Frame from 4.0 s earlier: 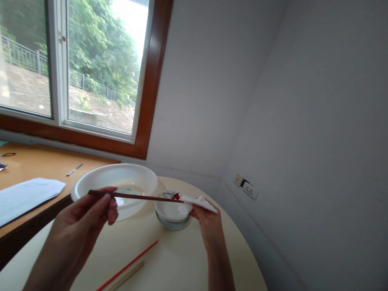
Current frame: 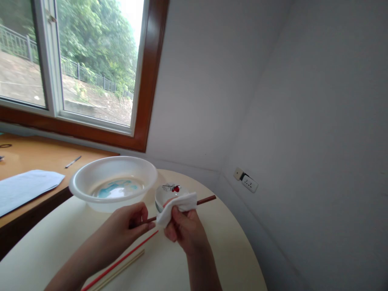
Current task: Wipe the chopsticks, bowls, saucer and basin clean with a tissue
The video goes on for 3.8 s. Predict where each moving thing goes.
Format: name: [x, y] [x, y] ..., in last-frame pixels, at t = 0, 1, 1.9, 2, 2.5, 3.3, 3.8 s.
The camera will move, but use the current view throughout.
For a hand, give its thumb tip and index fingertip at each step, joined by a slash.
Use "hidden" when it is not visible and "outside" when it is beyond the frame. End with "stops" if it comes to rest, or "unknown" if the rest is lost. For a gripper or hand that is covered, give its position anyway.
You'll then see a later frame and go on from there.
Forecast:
dark brown chopstick: [176, 210] [166, 209] [132, 220] [133, 220] [156, 216] [160, 213] [158, 213]
white tissue: [177, 207] [205, 195] [181, 206] [181, 206] [200, 203] [207, 203] [201, 202]
left hand: [153, 222]/[138, 230] [147, 213]/[140, 217] [149, 216]/[133, 225] [150, 215]/[130, 225] [138, 208]/[127, 220] [130, 196]/[123, 208] [130, 198]/[122, 210]
right hand: [174, 206]/[165, 209] [201, 188]/[197, 206] [179, 207]/[185, 216] [178, 207]/[185, 217] [195, 202]/[203, 216] [203, 201]/[210, 216] [198, 201]/[205, 215]

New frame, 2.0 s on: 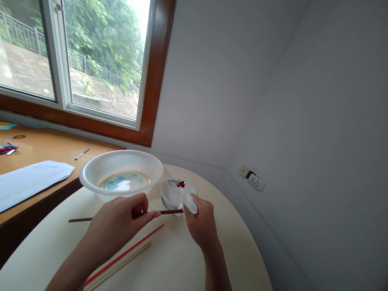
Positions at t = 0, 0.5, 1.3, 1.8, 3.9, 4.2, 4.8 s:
dark brown chopstick: [142, 214] [164, 212] [169, 209] [168, 209] [151, 214] [148, 215] [166, 213]
white tissue: [189, 203] [208, 201] [216, 201] [210, 200] [195, 196] [196, 197] [220, 201]
left hand: [159, 211]/[139, 219] [147, 203]/[136, 214] [140, 191]/[133, 202] [140, 193]/[131, 205] unknown
right hand: [187, 204]/[194, 214] [204, 199]/[212, 213] [212, 199]/[220, 214] [207, 198]/[214, 213] [192, 194]/[194, 208] [193, 194]/[196, 209] [217, 195]/[220, 214]

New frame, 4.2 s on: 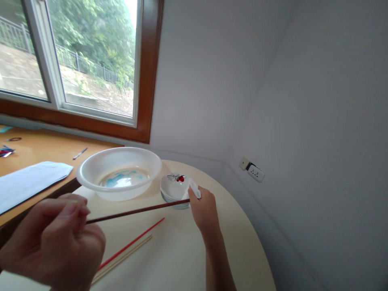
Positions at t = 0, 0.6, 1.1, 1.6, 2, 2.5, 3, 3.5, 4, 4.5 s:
dark brown chopstick: [145, 209] [163, 206] hidden hidden hidden hidden hidden hidden [175, 206] [179, 192]
white tissue: [193, 189] [217, 192] [235, 200] [237, 196] [233, 192] [240, 200] [234, 196] [236, 195] [237, 193] [237, 192]
right hand: [190, 187]/[194, 202] [213, 186]/[217, 205] [231, 191]/[226, 207] [234, 186]/[229, 200] [228, 185]/[227, 200] [233, 191]/[232, 203] [228, 188]/[226, 203] [231, 187]/[228, 200] [231, 183]/[229, 195] [223, 183]/[224, 183]

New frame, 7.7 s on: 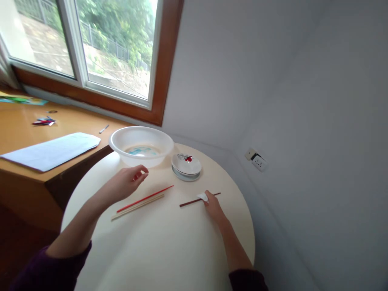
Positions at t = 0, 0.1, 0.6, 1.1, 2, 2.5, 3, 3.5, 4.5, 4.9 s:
white tissue: [203, 197] [201, 195] [203, 203] [206, 204] [191, 210] [169, 244] [142, 241] [129, 257] [200, 197] [192, 192]
red chopstick: [145, 199] [145, 199] [147, 196] [148, 196] [156, 197] [165, 214] [153, 233] [158, 238] [184, 192] [186, 198]
left hand: [147, 174]/[148, 177] [138, 185]/[139, 186] [128, 202]/[130, 204] [128, 200]/[128, 203] [138, 207]/[136, 212] [145, 228]/[142, 235] [130, 249]/[128, 255] [132, 253]/[124, 263] [171, 208]/[163, 220] [177, 214]/[170, 224]
right hand: [206, 202]/[203, 200] [205, 200]/[200, 196] [202, 205]/[200, 201] [209, 203]/[204, 200] [197, 208]/[197, 208] [169, 231]/[171, 234] [150, 231]/[151, 234] [133, 253]/[130, 245] [209, 183]/[201, 188] [202, 181]/[192, 179]

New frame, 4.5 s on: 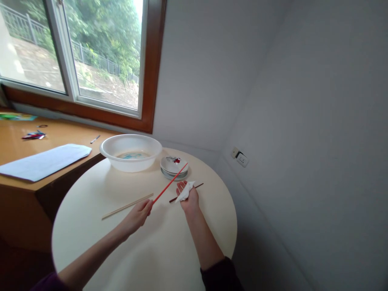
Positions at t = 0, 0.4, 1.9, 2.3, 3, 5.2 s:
white tissue: [185, 192] [177, 187] [196, 222] [196, 233] [212, 206] [190, 202]
red chopstick: [168, 186] [172, 193] [165, 204] [177, 216] [194, 199] [186, 192]
left hand: [156, 199]/[149, 212] [163, 206]/[158, 216] [159, 192]/[155, 199] [170, 217]/[168, 218] [116, 212]/[112, 203] [115, 217]/[116, 211]
right hand: [193, 178]/[185, 183] [186, 176]/[177, 176] [188, 208]/[188, 220] [195, 208]/[192, 211] [199, 200]/[195, 198] [190, 202]/[188, 200]

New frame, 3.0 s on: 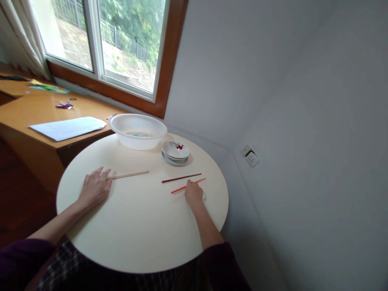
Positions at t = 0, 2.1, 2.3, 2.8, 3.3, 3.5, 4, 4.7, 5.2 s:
white tissue: [203, 196] [182, 187] [182, 186] [183, 188] [183, 186] [184, 184] [186, 181] [186, 180] [178, 170]
red chopstick: [188, 186] [182, 178] stops
pale bamboo chopstick: [123, 175] [123, 175] [123, 175] [123, 175] [123, 175] [123, 175] [123, 175] [123, 175] [140, 171]
left hand: [111, 178]/[110, 170] [110, 182]/[114, 178] [113, 181]/[114, 177] [114, 181]/[118, 177] [116, 177]/[120, 176] [118, 175]/[120, 176] [123, 171]/[124, 174] [126, 170]/[126, 174] [128, 168]/[133, 171]
right hand: [191, 187]/[188, 184] [182, 187]/[180, 184] [183, 187]/[181, 184] [183, 187]/[181, 184] [184, 185]/[182, 182] [184, 184]/[182, 181] [186, 180]/[183, 178] [186, 179]/[184, 177] [177, 167]/[174, 168]

